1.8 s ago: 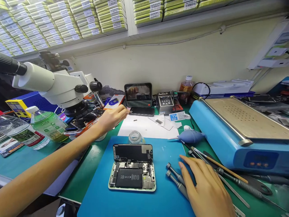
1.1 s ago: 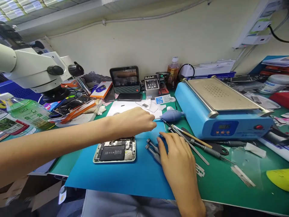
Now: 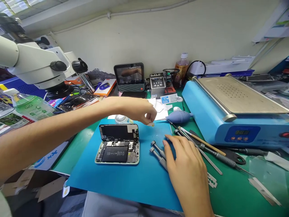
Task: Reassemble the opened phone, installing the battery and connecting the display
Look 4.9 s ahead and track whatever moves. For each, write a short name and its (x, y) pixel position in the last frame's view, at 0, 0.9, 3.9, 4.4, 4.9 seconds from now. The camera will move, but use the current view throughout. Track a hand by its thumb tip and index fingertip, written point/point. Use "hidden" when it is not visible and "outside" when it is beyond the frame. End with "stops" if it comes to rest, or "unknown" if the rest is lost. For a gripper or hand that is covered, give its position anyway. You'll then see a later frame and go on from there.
small black phone speaker module: (152, 124) (153, 124) hidden (84, 151) (104, 155)
right hand: (167, 142)/(166, 137) (168, 142)/(166, 137) (159, 126)/(156, 126) (157, 158)/(161, 143) (177, 152)/(183, 141)

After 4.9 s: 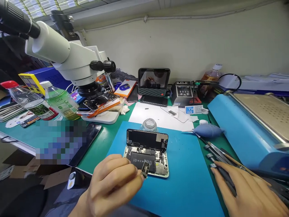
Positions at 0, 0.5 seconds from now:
small black phone speaker module: (145, 169) (162, 173)
left hand: (134, 172)/(142, 178) (158, 170)/(152, 155)
right hand: (215, 176)/(218, 164) (183, 181)/(175, 166)

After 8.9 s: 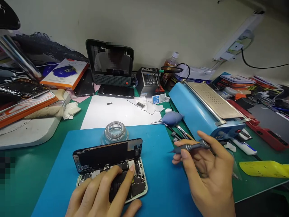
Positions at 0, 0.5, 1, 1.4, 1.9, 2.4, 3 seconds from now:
gray precision screwdriver: (190, 147) (175, 141) (153, 162) (147, 161) stops
right hand: (181, 149)/(191, 131) (170, 141)/(180, 129) (155, 153)/(162, 141) (146, 151)/(155, 139) (145, 154)/(155, 139) (143, 153)/(154, 138) (145, 155)/(156, 140)

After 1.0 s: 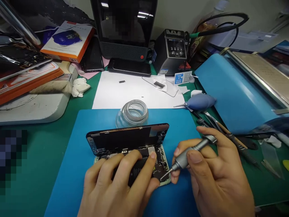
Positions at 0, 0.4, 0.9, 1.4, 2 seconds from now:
gray precision screwdriver: (188, 156) (181, 154) (181, 153) (183, 154) (184, 155)
right hand: (194, 146)/(202, 131) (180, 142)/(190, 127) (178, 146)/(191, 127) (175, 144)/(191, 126) (177, 147)/(193, 128)

